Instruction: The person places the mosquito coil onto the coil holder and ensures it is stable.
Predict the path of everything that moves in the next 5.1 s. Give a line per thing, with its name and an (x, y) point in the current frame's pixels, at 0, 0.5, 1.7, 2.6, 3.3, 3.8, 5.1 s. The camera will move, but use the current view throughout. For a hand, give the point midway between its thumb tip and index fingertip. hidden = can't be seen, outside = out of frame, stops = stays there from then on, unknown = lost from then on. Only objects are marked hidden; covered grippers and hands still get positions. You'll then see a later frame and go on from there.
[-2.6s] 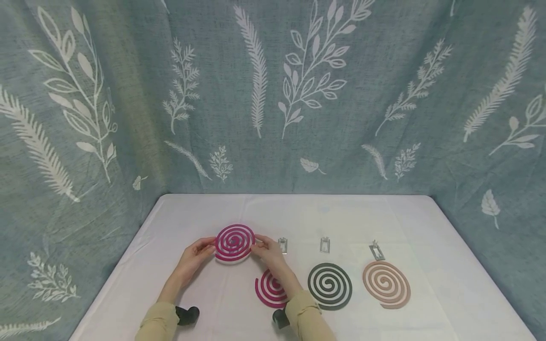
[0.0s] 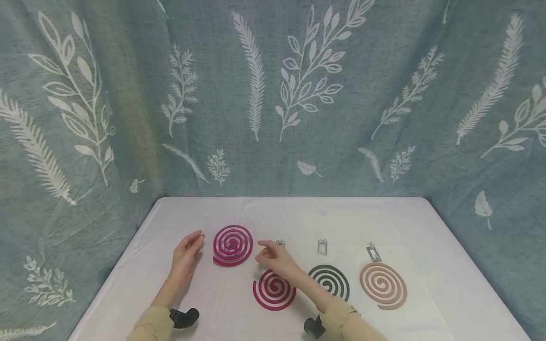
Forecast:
small magenta mosquito coil: (275, 288) (275, 288) (275, 288) (275, 287) (275, 287) (274, 286) (276, 262)
left hand: (193, 232) (202, 219) (253, 274) (253, 280) (253, 280) (252, 280) (251, 257)
right hand: (248, 248) (267, 255) (282, 280) (279, 282) (278, 281) (277, 279) (280, 253)

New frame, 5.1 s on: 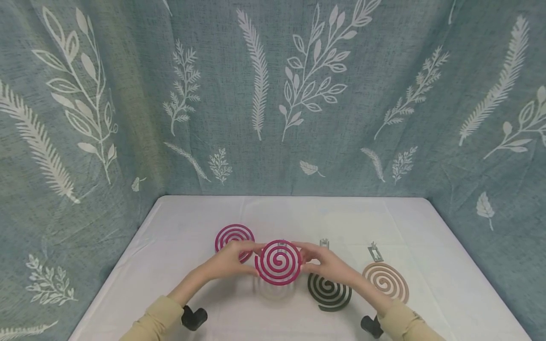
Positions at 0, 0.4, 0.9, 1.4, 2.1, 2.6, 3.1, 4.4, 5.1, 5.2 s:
small magenta mosquito coil: (279, 261) (279, 245) (282, 229) (282, 223) (283, 225) (283, 229) (283, 234) stops
left hand: (254, 256) (254, 243) (253, 229) (253, 225) (256, 227) (256, 232) (257, 236) stops
right hand: (283, 252) (286, 237) (291, 225) (290, 222) (289, 226) (288, 229) (288, 234) stops

